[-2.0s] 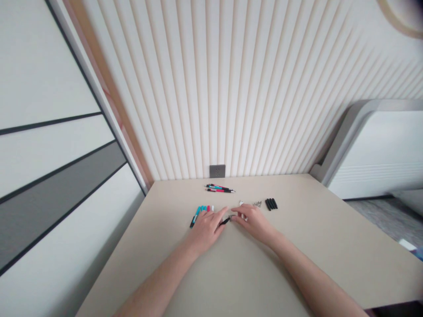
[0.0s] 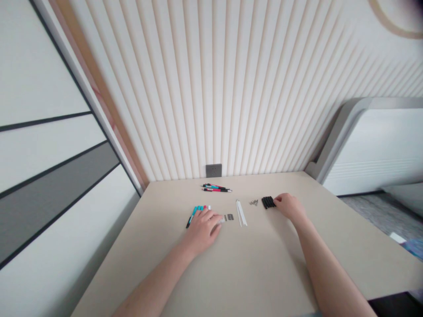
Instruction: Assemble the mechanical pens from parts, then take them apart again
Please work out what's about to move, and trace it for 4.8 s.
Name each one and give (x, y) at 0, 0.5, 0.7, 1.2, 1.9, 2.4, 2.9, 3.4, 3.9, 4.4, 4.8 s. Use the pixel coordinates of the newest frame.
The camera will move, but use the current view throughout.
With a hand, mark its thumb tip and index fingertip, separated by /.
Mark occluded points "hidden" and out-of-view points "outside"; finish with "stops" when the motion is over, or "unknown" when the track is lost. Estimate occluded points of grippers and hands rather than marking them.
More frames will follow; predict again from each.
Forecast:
right hand: (277, 201)/(275, 203) (231, 221)/(224, 217) (230, 223)/(224, 220) (229, 221)/(223, 217) (228, 221)/(224, 220) (225, 222)/(226, 223) (223, 221)/(225, 223) (223, 222)/(224, 223) (222, 221)/(224, 222) (223, 219)/(225, 220) (227, 209)/(225, 212)

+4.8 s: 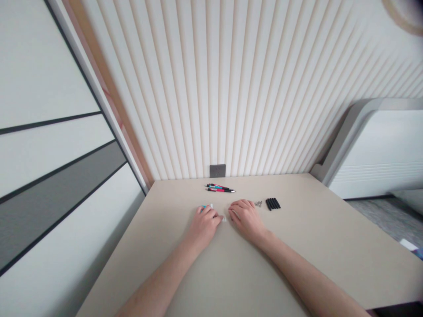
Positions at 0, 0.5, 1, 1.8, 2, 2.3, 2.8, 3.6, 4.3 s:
turquoise pen barrel: (218, 188) (218, 188) (214, 206) (213, 218) stops
black pen grip with white refill: (227, 189) (226, 190) (225, 206) (226, 217) stops
silver pen tip: hidden hidden (232, 206) (233, 215) (233, 215) (234, 216) (233, 217) (254, 202) hidden
left hand: (220, 220)/(224, 220) (207, 209)/(211, 208) (209, 208)/(209, 199) (206, 221)/(205, 222) stops
right hand: (231, 210)/(229, 212) (233, 190)/(232, 193) (234, 206)/(231, 208) (234, 217)/(230, 218) (235, 215)/(233, 224) (231, 221)/(229, 217) (234, 216)/(231, 222) (252, 203)/(248, 204) (268, 204)/(260, 195)

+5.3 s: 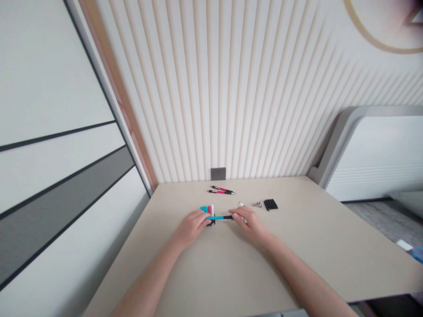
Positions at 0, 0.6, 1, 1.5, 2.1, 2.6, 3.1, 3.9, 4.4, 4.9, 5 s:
turquoise pen barrel: (215, 218) (220, 218) (219, 219) (219, 218) (220, 220) (220, 220) (215, 210) (220, 221) (218, 226) (206, 206) (194, 203)
black pen grip with white refill: (228, 217) (230, 218) (232, 218) (231, 218) (231, 220) (233, 223) (243, 215) (232, 223) (230, 230) (238, 219) (240, 215)
left hand: (210, 222)/(212, 220) (210, 221)/(211, 220) (209, 221)/(209, 223) (209, 220)/(209, 221) (210, 221)/(210, 222) (211, 221)/(211, 222) (206, 215)/(208, 213) (211, 220)/(212, 220) (212, 220)/(211, 222) (198, 208)/(199, 206) (193, 206)/(193, 203)
right hand: (235, 216)/(229, 216) (234, 216)/(236, 228) (232, 219)/(232, 219) (233, 221)/(231, 218) (232, 223)/(228, 220) (231, 224)/(227, 224) (240, 215)/(237, 217) (226, 227)/(221, 228) (224, 233)/(227, 242) (231, 220)/(230, 226) (234, 217)/(234, 223)

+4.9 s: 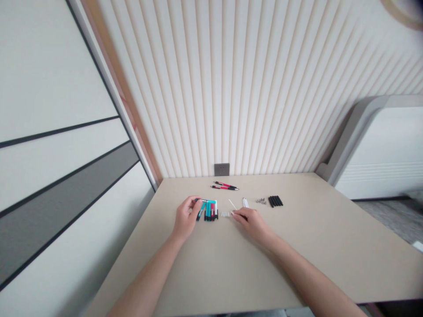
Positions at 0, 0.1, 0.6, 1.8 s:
turquoise pen barrel: (208, 201) (196, 198) (196, 202) (194, 205)
left hand: (200, 202)/(202, 201) (195, 200)/(196, 198) (193, 210)/(195, 208) (194, 213)/(196, 211)

